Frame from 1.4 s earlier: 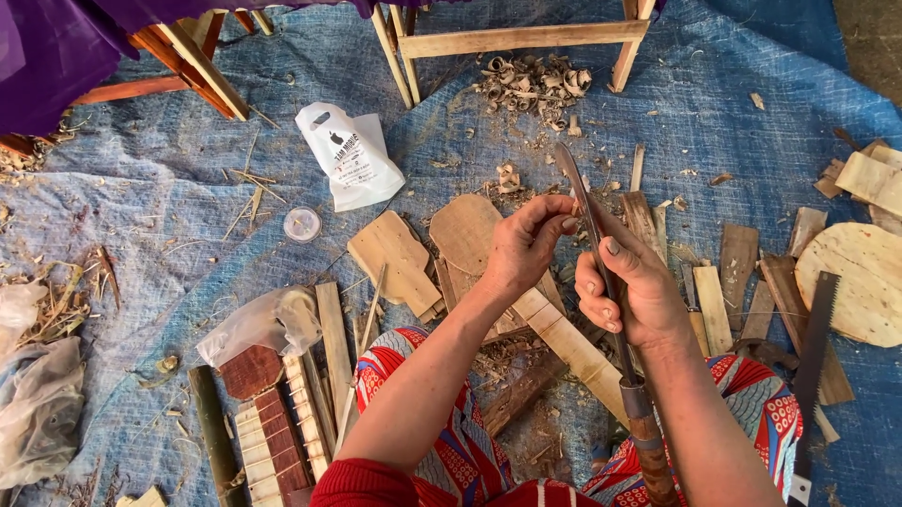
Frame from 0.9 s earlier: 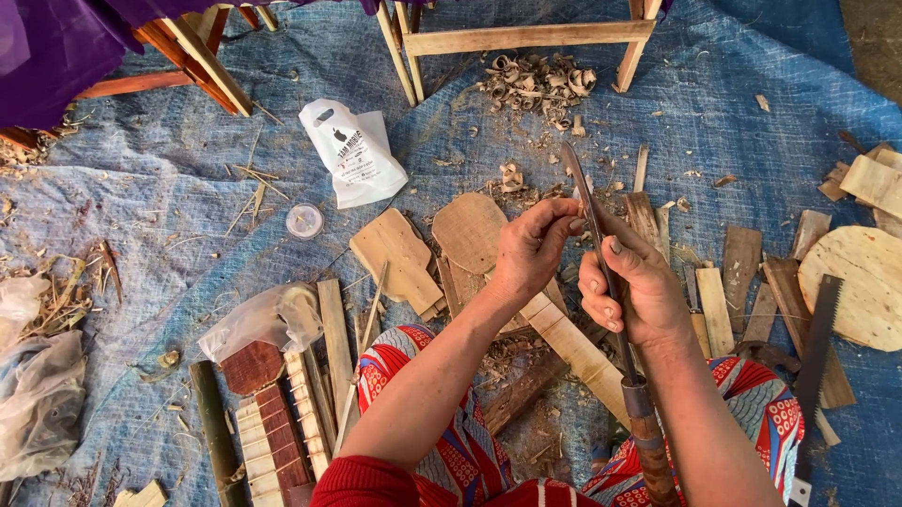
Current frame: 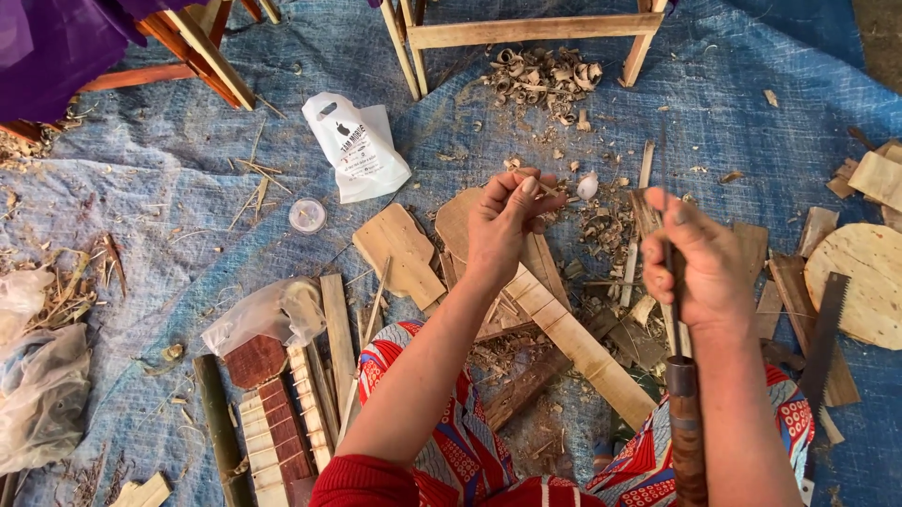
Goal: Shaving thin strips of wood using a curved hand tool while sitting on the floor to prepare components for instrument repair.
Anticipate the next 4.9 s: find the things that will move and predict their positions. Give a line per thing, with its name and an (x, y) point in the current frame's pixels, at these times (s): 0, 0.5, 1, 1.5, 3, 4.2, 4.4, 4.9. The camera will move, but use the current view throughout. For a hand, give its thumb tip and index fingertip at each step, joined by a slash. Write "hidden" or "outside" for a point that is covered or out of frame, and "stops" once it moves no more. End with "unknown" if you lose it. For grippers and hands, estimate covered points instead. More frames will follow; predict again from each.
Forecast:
curved billhook knife with wooden handle: (678, 335) (626, 351) stops
small thin wooden strip: (541, 184) (575, 201) (580, 208) (576, 210) stops
left hand: (531, 184)/(537, 179) (558, 207)/(562, 198) (566, 216)/(573, 206) (567, 215)/(572, 212) (571, 214)/(572, 206) stops
right hand: (672, 215)/(651, 195) (612, 242)/(599, 193) (585, 250)/(620, 193) (577, 255)/(615, 195) (583, 255)/(617, 198) stops

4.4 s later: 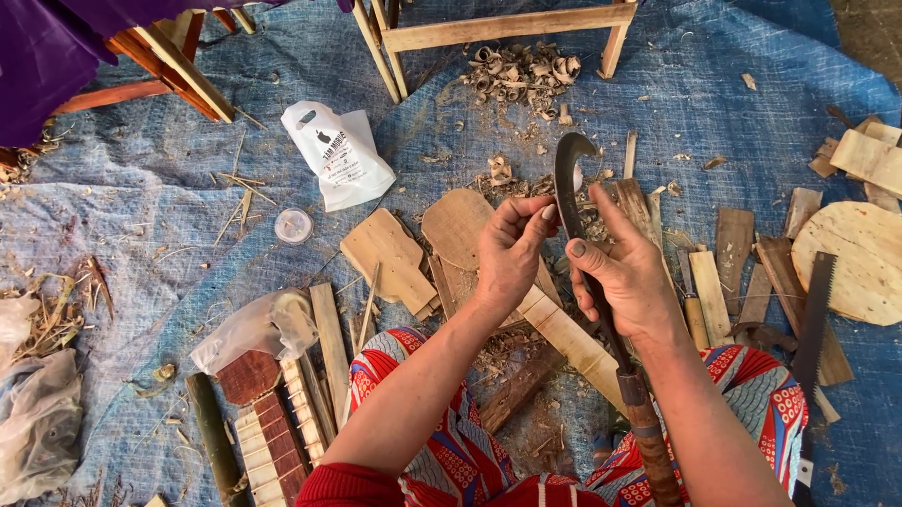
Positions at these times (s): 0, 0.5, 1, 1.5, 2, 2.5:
left hand: (551, 211)/(550, 202) (551, 206)/(550, 197) (546, 205)/(547, 197) (531, 198)/(537, 184) (548, 203)/(542, 184) (549, 206)/(552, 194)
right hand: (573, 245)/(596, 190) (571, 250)/(597, 193) (594, 238)/(600, 195) (607, 237)/(585, 200) (599, 242)/(576, 207) (589, 261)/(592, 197)

